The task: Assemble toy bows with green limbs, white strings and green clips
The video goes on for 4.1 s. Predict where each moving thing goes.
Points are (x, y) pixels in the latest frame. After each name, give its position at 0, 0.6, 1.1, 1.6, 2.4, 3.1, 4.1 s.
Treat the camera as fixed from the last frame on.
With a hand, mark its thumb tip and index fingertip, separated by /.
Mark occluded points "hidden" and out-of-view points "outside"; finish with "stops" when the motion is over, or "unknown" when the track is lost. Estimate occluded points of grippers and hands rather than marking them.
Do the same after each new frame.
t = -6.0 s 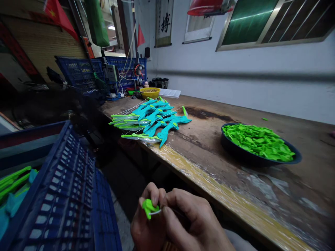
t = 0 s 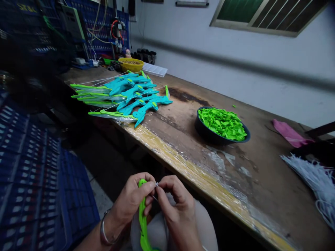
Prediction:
white string: (155, 195) (158, 196) (155, 193) (154, 188) (156, 207) (156, 204) (156, 213)
right hand: (160, 186)/(158, 192) (160, 183)/(160, 193) (157, 181)/(155, 187) (157, 185)/(155, 194) (159, 186)/(153, 191) (155, 179)/(156, 188) (155, 186)/(152, 191)

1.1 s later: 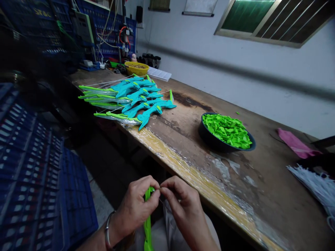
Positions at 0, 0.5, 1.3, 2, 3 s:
teal toy bow with green limbs: (148, 236) (147, 237) (147, 239) (149, 245) (148, 247)
white string: (161, 199) (160, 195) (162, 215) (161, 212) (162, 221)
right hand: (163, 187)/(161, 194) (163, 192)/(162, 201) (165, 193)/(159, 198) (161, 185)/(162, 194) (161, 192)/(158, 198)

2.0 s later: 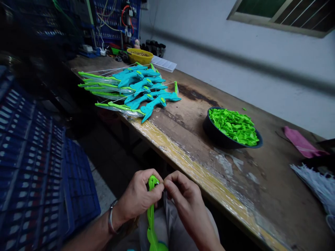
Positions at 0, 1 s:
white string: (165, 206) (167, 215)
right hand: (166, 179)/(166, 188) (166, 186)/(162, 192)

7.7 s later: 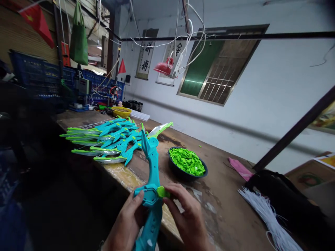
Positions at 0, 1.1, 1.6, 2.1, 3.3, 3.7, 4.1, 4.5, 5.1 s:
teal toy bow with green limbs: (151, 195) (158, 214) (158, 215) (155, 221) (148, 238) (139, 217) (126, 209) (134, 177) (151, 196)
small green clip: (163, 192) (159, 224) (159, 222) (156, 226) (147, 244) (139, 222) (126, 214) hidden hidden
left hand: (145, 189)/(151, 185) (151, 225)/(150, 209) (154, 221)/(152, 213) (152, 222)/(146, 218) (144, 249)/(147, 225) (128, 205)/(141, 202) (129, 194)/(136, 196) (131, 179)/(135, 173) (152, 198)/(152, 195)
right hand: (166, 195)/(162, 191) (156, 229)/(161, 231) (153, 229)/(163, 237) (154, 226)/(167, 210) (145, 242)/(152, 232) (141, 219)/(146, 209) (175, 164)/(176, 163) (177, 160)/(178, 159) (159, 198)/(159, 200)

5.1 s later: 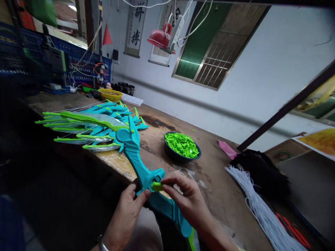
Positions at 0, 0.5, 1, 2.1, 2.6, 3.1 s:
teal toy bow with green limbs: (151, 183) (156, 194) (155, 196) hidden outside outside
small green clip: (157, 186) (160, 200) (160, 196) hidden outside outside
left hand: (152, 186)/(151, 181) (158, 198)/(158, 181) (157, 197)/(156, 184) unknown
right hand: (160, 186)/(160, 187) (165, 192)/(161, 200) (163, 192)/(159, 188) (224, 201)/(226, 200) unknown

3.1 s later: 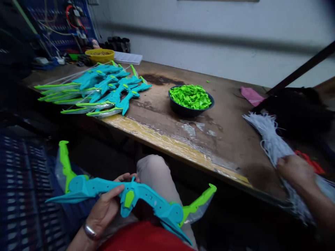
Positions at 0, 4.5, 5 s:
teal toy bow with green limbs: (129, 195) (119, 179) (68, 147)
left hand: (126, 183)/(129, 175) (118, 175)/(122, 179) unknown

